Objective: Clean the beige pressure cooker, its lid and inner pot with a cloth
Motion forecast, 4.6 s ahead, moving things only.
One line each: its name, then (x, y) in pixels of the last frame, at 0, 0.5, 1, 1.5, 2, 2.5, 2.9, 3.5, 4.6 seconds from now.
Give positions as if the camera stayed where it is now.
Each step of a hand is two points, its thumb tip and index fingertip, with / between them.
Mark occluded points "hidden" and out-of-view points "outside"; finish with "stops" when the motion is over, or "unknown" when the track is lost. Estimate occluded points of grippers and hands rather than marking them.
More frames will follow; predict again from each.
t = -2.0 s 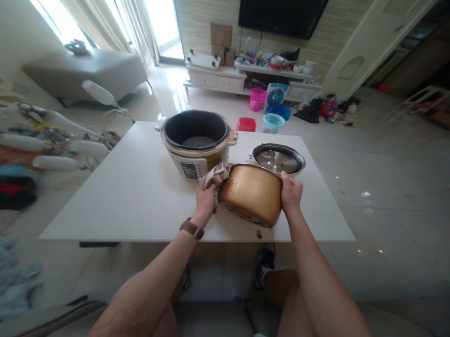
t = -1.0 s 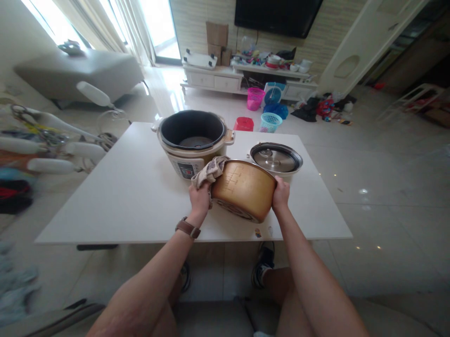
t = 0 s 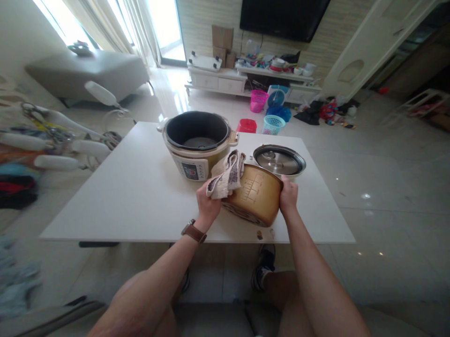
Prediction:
beige patterned cloth: (227, 175) (212, 178) (222, 175) stops
left hand: (219, 187)/(223, 184) (216, 183)/(213, 180) (219, 186)/(221, 182) (220, 187)/(224, 177) (219, 186)/(223, 178) (220, 186)/(222, 183) (219, 186)/(222, 185) (219, 185)/(222, 184) (218, 186)/(222, 177)
right hand: (282, 174)/(285, 189) (282, 176)/(284, 189) (285, 174)/(280, 182) (284, 173)/(283, 186) stops

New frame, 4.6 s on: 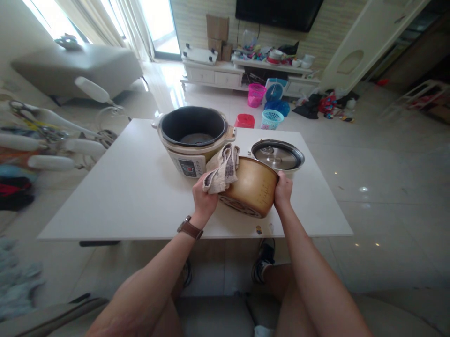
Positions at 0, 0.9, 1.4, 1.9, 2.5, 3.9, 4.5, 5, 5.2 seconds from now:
beige patterned cloth: (222, 169) (213, 174) (229, 173) (211, 178) (222, 170) hidden (225, 172) stops
left hand: (216, 182)/(220, 173) (215, 178)/(213, 174) (223, 185)/(227, 175) (214, 181)/(212, 178) (217, 181)/(219, 175) unknown

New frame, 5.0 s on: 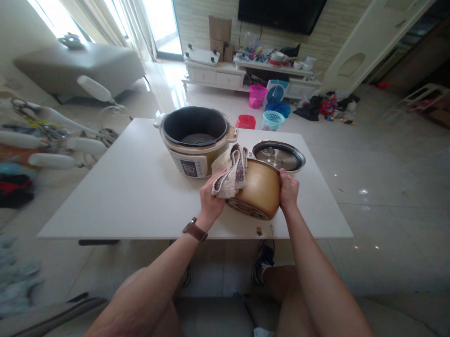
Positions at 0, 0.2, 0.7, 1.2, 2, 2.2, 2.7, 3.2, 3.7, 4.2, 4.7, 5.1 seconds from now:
gold inner pot: (254, 189) (253, 189) (250, 188) (251, 188) (245, 188) (244, 188) (254, 188) (251, 188) (248, 188) (246, 186) stops
beige patterned cloth: (230, 171) (227, 170) (214, 175) (228, 174) (209, 174) (208, 174) (231, 174) (225, 170) (211, 175) (221, 169) (217, 169) (217, 169)
left hand: (225, 186)/(229, 174) (222, 185)/(227, 179) (218, 180)/(215, 175) (225, 186)/(227, 175) (212, 178)/(209, 174) (213, 178)/(210, 174) (227, 188)/(231, 176) (222, 183)/(224, 178) (215, 179)/(212, 173) (217, 181)/(218, 175) (214, 179)/(215, 177) (214, 178)/(215, 175)
right hand: (281, 168)/(283, 185) (278, 169)/(282, 185) (278, 169)/(282, 185) (277, 170)/(280, 186) (275, 170)/(278, 185) (275, 170)/(276, 185) (280, 168)/(279, 181) (278, 168)/(279, 183) (278, 169)/(279, 184) (276, 170)/(274, 184) stops

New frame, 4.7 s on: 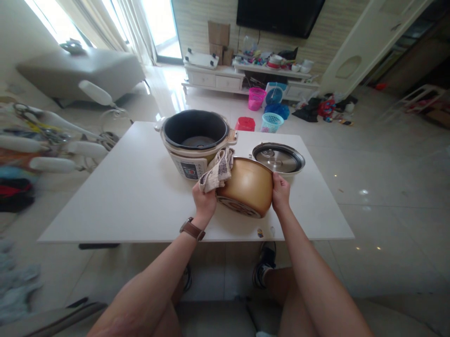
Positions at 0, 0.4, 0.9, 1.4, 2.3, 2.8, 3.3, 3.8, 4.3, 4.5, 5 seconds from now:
gold inner pot: (245, 187) (245, 187) (244, 187) (246, 187) (250, 187) (253, 181) (256, 183) (258, 183) (256, 183) (254, 183) (252, 181)
beige patterned cloth: (217, 171) (217, 171) (216, 171) (216, 171) (211, 174) (260, 197) (229, 173) (234, 183) (251, 192) (255, 194) (247, 180)
left hand: (214, 181)/(216, 179) (214, 180)/(216, 177) (215, 179)/(215, 176) (215, 180)/(216, 177) (211, 181)/(209, 175) (257, 219)/(266, 205) (234, 189)/(230, 171) (239, 199)/(238, 182) (253, 210)/(258, 194) (256, 213)/(264, 198) (249, 199)/(255, 183)
right hand: (275, 171)/(273, 185) (275, 171)/(273, 185) (275, 172)/(274, 185) (277, 172)/(276, 183) (280, 168)/(281, 185) (285, 169)/(277, 181) (284, 169)/(276, 179) (287, 171)/(279, 181) (286, 171)/(278, 180) (284, 172)/(275, 180) (281, 171)/(273, 178)

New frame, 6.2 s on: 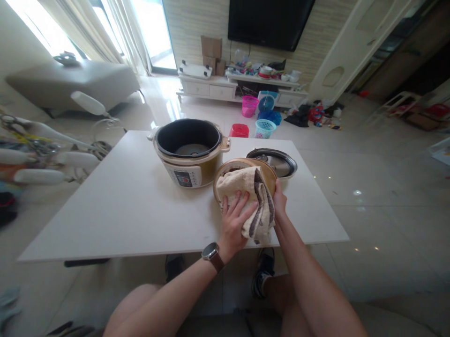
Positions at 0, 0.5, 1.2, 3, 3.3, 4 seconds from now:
gold inner pot: (246, 188) (247, 186) (249, 188) (302, 219) (322, 221) (317, 215)
beige patterned cloth: (247, 199) (242, 183) (224, 175) (215, 193) (214, 197) (214, 199)
left hand: (252, 220)/(257, 203) (247, 203)/(252, 186) (229, 193)/(229, 176) (214, 193)/(211, 188) (213, 194)/(213, 189) (210, 194)/(218, 190)
right hand: (276, 179)/(268, 187) (275, 178)/(267, 186) (275, 178)/(267, 186) (318, 214)/(333, 234) (318, 218)/(334, 236) (309, 231)/(318, 240)

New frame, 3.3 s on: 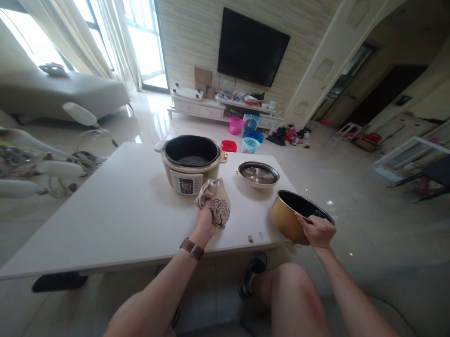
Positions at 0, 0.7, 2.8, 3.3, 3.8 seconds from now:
beige patterned cloth: (214, 201) (214, 202) (204, 202) (205, 203) hidden
right hand: (297, 214)/(310, 228) (292, 226)/(299, 234) unknown

